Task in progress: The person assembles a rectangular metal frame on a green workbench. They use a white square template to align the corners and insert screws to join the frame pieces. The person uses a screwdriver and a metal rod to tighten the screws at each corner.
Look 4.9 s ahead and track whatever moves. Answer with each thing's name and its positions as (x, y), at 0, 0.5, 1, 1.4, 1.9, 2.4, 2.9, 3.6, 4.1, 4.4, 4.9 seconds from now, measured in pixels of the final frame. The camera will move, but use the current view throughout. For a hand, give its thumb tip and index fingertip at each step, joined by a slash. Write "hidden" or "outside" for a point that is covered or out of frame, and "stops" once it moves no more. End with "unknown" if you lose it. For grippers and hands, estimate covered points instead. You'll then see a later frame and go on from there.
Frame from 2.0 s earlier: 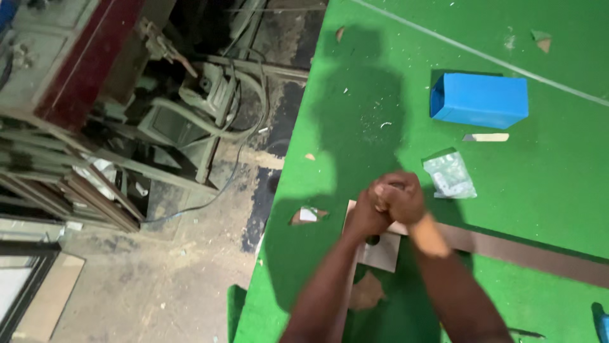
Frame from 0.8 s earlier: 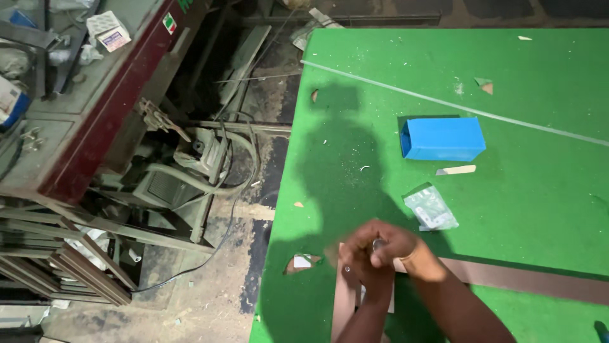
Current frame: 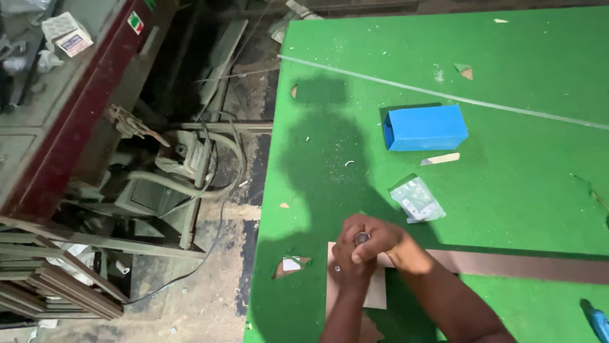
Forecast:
silver metal rod driver: (363, 239) (366, 230) outside outside (468, 300) (343, 223) (365, 214) (392, 245) (436, 278) (422, 264) (412, 234)
left hand: (371, 234)/(362, 225) (371, 247)/(365, 226) outside (385, 279)/(357, 239) (370, 272)/(347, 251) (355, 268)/(344, 247) (356, 268)/(346, 248) (368, 265)/(344, 235) (349, 237)/(339, 225) (350, 234)/(344, 221) (346, 232)/(339, 227)
right hand: (353, 254)/(345, 247) (347, 223)/(351, 226) outside outside (470, 294)/(464, 292) (329, 197)/(329, 209) (334, 205)/(343, 214) (375, 216)/(383, 228) (414, 263)/(417, 269) (410, 247)/(421, 249) (415, 220)/(413, 221)

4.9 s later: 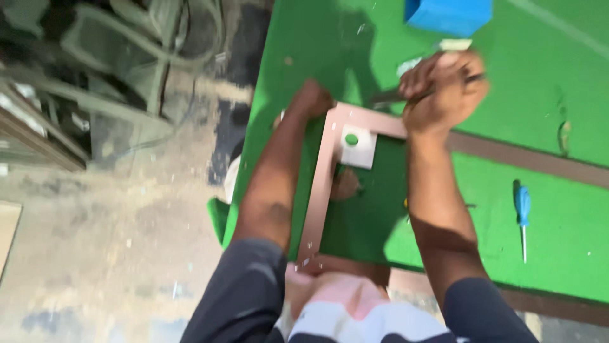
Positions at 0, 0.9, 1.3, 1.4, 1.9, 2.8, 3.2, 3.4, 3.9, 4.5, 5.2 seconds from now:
copper-coloured rectangular metal frame: (514, 224) (514, 224) (514, 224) (514, 224) (514, 224) (519, 248) (516, 247) (508, 245) (491, 240) (484, 236) (480, 232)
white square template with a hole: (357, 147) (357, 147) (357, 147) (357, 147) (361, 146) (389, 197) (389, 197) (389, 197) (372, 204) (337, 236) (331, 223)
silver metal rod driver: (428, 90) (362, 111) (388, 132) (407, 180) (420, 237) (503, 251) (497, 246) stops
left hand: (343, 102)/(336, 98) (343, 101)/(338, 96) (342, 97)/(337, 92) (340, 94)/(335, 91) (365, 158)/(361, 136) (376, 238)/(359, 206) (318, 270)/(316, 233) (316, 264)/(316, 235) (312, 273)/(321, 252) (313, 272)/(318, 254) (314, 263)/(318, 241)
right hand: (452, 61)/(443, 68) (370, 68)/(358, 83) (366, 110)/(378, 126) (391, 162)/(399, 169) (419, 226)/(419, 228) (462, 255)/(476, 240) (452, 253)/(462, 241) (450, 254)/(458, 247) (345, 218)/(360, 205) (330, 242)/(336, 237) (330, 221)/(344, 210)

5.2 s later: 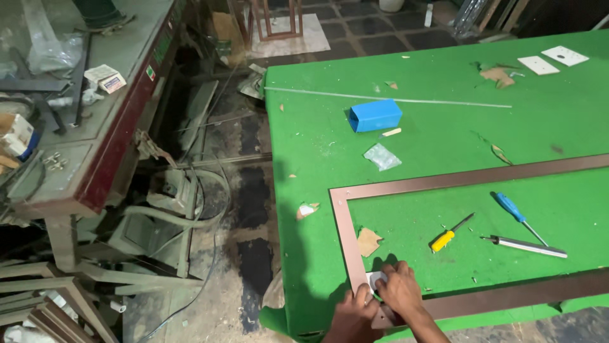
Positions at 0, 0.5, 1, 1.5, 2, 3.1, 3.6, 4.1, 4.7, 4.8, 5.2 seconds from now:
copper-coloured rectangular metal frame: (495, 233) (511, 236) (513, 240) (475, 232) (475, 232) (475, 232) (475, 232) (475, 232) (394, 291) stops
left hand: (381, 334)/(374, 307) (384, 329)/(377, 300) (387, 332)/(379, 304) (371, 297)/(374, 285) (350, 301)/(358, 287) (374, 330)/(380, 299) (273, 290)/(268, 292) (290, 303)/(284, 305) outside/(369, 301) outside/(369, 299) (351, 339)/(368, 299)
right hand: (374, 278)/(381, 265) (372, 277)/(378, 261) (372, 280)/(378, 264) (362, 267)/(368, 257) (355, 275)/(367, 263) (370, 275)/(380, 264) (369, 283)/(382, 274) (369, 291)/(381, 287) (389, 293)/(398, 281) (404, 301)/(425, 292) (427, 299)/(462, 313)

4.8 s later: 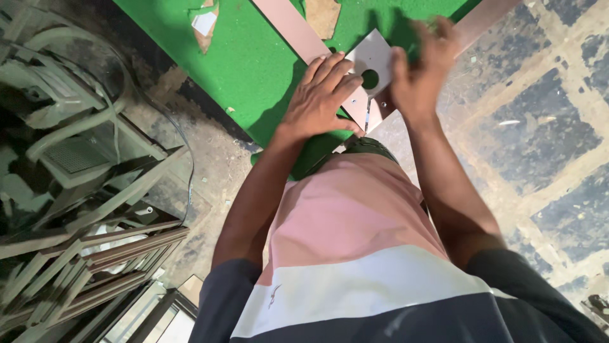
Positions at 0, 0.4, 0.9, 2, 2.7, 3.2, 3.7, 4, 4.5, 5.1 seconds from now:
copper-coloured rectangular metal frame: (381, 48) (378, 47) (379, 51) outside outside outside outside outside (397, 10) (394, 15)
left hand: (360, 135)/(357, 81) (356, 132)/(357, 83) (361, 139)/(357, 84) (346, 123)/(338, 79) unknown
right hand: (398, 53)/(423, 26) (426, 31)/(471, 19) (419, 48)/(462, 28) (379, 52)/(453, 33) (380, 77)/(432, 50) (396, 83)/(419, 55) (426, 62)/(483, 20) (432, 64)/(487, 18) (402, 107)/(408, 104) (382, 125)/(390, 136)

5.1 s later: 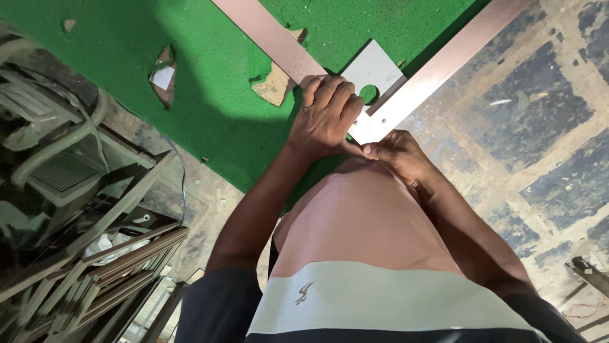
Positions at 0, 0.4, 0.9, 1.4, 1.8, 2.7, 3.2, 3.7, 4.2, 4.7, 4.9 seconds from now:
copper-coloured rectangular metal frame: (371, 43) (374, 46) (378, 30) (384, 17) (385, 30) outside outside outside outside outside outside
silver metal rod driver: outside outside outside outside outside outside outside outside outside outside (522, 28)
left hand: (376, 143)/(356, 100) (375, 136)/(356, 100) (375, 147)/(356, 98) (376, 151)/(358, 97) (372, 149)/(359, 98) (365, 143)/(357, 94) (366, 135)/(356, 90) (362, 119)/(356, 85) (376, 80)/(369, 87) (371, 97)/(368, 80) (369, 139)/(358, 91)
right hand: (367, 149)/(376, 159) (369, 149)/(378, 160) (413, 116)/(413, 113) outside (445, 33)/(441, 27) (355, 138)/(354, 128) (347, 133)/(350, 123) (385, 47)/(383, 40) outside outside (511, 54)/outside

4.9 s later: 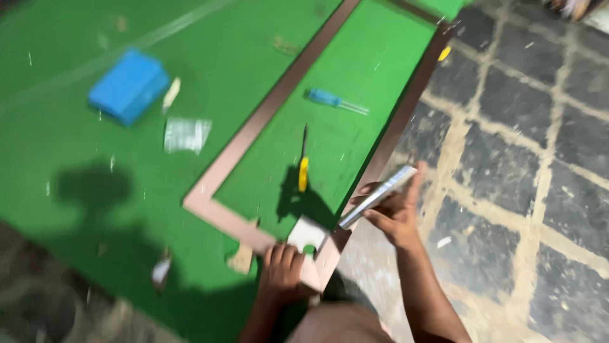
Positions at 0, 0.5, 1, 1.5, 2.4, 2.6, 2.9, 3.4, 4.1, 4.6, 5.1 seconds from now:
copper-coloured rectangular metal frame: (333, 110) (311, 203) (309, 197) (332, 112) stops
silver metal rod driver: (377, 197) (362, 253) (350, 259) (306, 271) (308, 264) (311, 264) (311, 264) (316, 256) (314, 255) (305, 256) (307, 257)
left hand: (320, 287)/(302, 254) (327, 292)/(304, 254) (326, 292)/(307, 253) (318, 291)/(305, 255) (308, 260)/(303, 243) (307, 263)/(302, 245) (310, 258)/(302, 245) (306, 256)/(302, 242) (308, 255)/(307, 239) (308, 252)/(303, 239) (313, 277)/(311, 252)
right hand: (366, 210)/(427, 162) (345, 263)/(388, 238) (329, 269)/(360, 249) (313, 285)/(303, 273) (292, 272)/(295, 263) (308, 272)/(294, 260) (298, 275)/(307, 260) (312, 266)/(300, 256) (298, 268)/(306, 265) (297, 269)/(294, 266) (302, 265)/(299, 262)

